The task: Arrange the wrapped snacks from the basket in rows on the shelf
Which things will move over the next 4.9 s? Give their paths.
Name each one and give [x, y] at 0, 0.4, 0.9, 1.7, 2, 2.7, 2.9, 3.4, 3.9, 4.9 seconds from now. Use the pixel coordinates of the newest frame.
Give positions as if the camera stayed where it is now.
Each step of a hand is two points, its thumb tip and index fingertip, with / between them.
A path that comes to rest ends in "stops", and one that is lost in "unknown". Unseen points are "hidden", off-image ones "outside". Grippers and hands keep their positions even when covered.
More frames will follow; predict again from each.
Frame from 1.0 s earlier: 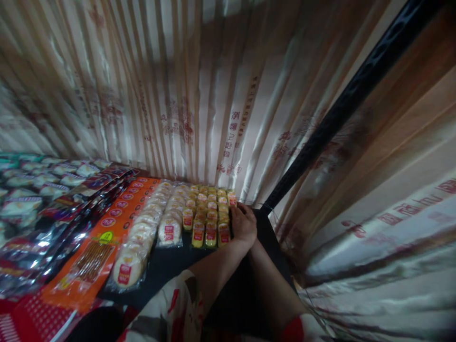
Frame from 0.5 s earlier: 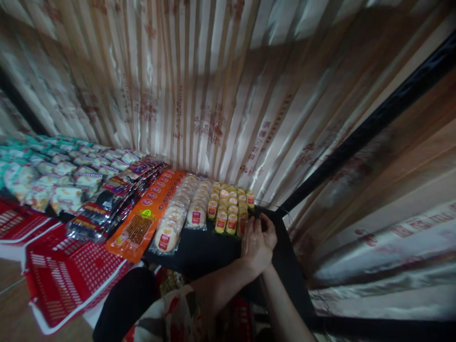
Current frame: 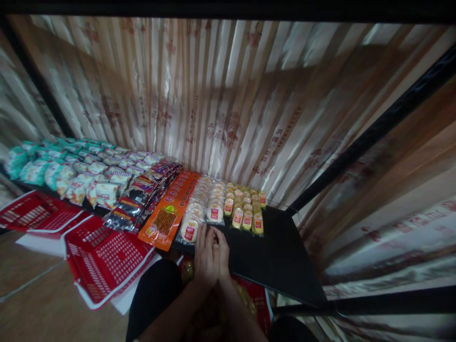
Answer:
white round rice cracker pack: [190, 231] [190, 230] [192, 232] [217, 225] [216, 221] [215, 218] [215, 217] [214, 217] [214, 217] hidden
white round rice cracker pack: hidden hidden hidden [190, 225] [190, 225] [190, 225] [190, 225] [190, 225] [190, 223] [216, 224]
left hand: [210, 244]/[208, 229] [193, 237]/[185, 226] [192, 243]/[186, 228] [219, 238]/[215, 224] [217, 236]/[215, 224] [217, 232]/[214, 222] [217, 232]/[214, 222] [202, 238]/[203, 225] [191, 232]/[184, 219] [214, 233]/[212, 221]
right hand: [204, 242]/[202, 229] [198, 236]/[197, 231] [200, 239]/[200, 233] [225, 231]/[224, 226] [224, 225]/[223, 221] [222, 223]/[221, 219] [222, 225]/[223, 220] [208, 232]/[206, 226] [199, 231]/[198, 227] [221, 232]/[223, 225]

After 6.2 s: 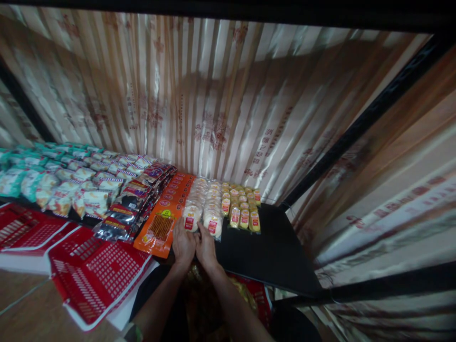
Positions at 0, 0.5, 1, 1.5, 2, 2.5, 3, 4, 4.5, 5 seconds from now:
white round rice cracker pack: [190, 219] [200, 226] [212, 229] stops
left hand: [187, 232]/[185, 218] [196, 237]/[195, 224] [209, 238]/[206, 224] [207, 234]/[203, 222] [208, 235]/[203, 221] [205, 256]/[206, 242] unknown
right hand: [198, 235]/[195, 222] [209, 241]/[207, 229] [219, 240]/[222, 232] [217, 236]/[219, 224] [218, 237]/[219, 226] [226, 249]/[223, 240] [235, 301]/[228, 295] [229, 305]/[225, 296] [227, 311]/[223, 299] [229, 316]/[225, 298]

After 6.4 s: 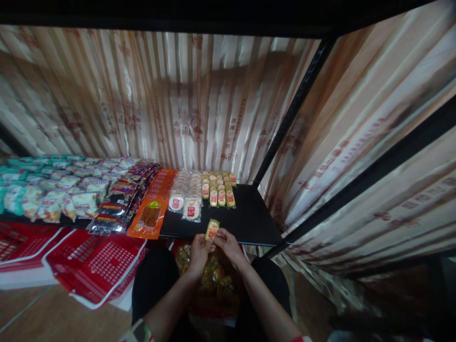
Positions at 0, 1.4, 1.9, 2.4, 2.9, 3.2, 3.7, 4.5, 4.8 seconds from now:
small yellow wrapped snack: [212, 230] [208, 204] [206, 200] stops
left hand: [213, 236]/[209, 237] [210, 212]/[207, 207] [211, 212]/[210, 206] [226, 211]/[224, 203] [221, 211]/[222, 203] [213, 214]/[212, 208] [212, 212]/[211, 205] stops
right hand: [212, 237]/[212, 232] [212, 212]/[211, 207] [213, 213]/[208, 206] [213, 214]/[211, 205] [217, 213]/[215, 203] stops

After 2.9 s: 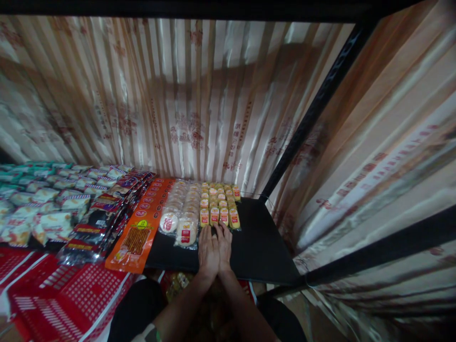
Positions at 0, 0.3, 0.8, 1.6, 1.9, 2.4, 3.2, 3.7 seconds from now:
left hand: [221, 235]/[223, 224] [212, 239]/[210, 229] [211, 236]/[210, 225] [212, 234]/[212, 223] [211, 234]/[211, 224] [222, 233]/[222, 223] [223, 232]/[224, 223] [222, 232]/[223, 220]
right hand: [216, 237]/[214, 224] [215, 236]/[213, 222] [213, 235]/[211, 223] [212, 235]/[209, 223] [213, 235]/[212, 222] [222, 234]/[222, 221] [235, 225]/[236, 215] [239, 219]/[241, 213]

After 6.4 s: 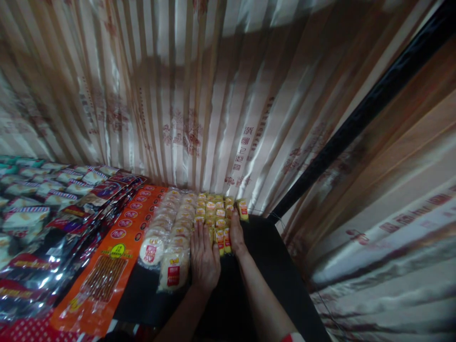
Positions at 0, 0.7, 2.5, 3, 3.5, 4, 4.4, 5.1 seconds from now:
left hand: [212, 245]/[207, 226] [211, 244]/[204, 225] [216, 247]/[212, 228] [218, 254]/[211, 233] [217, 266]/[214, 244] [217, 258]/[214, 237] [218, 253]/[214, 232] [215, 252]/[211, 231]

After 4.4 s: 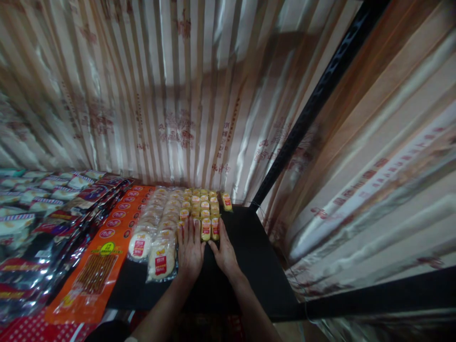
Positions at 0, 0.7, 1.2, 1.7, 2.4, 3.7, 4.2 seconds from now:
left hand: [203, 240]/[198, 221] [201, 240]/[196, 221] [203, 263]/[199, 242] [202, 252]/[199, 232] [202, 256]/[200, 240] [195, 247]/[190, 230] [196, 247]/[190, 230]
right hand: [211, 240]/[221, 219] [213, 230]/[220, 220] stops

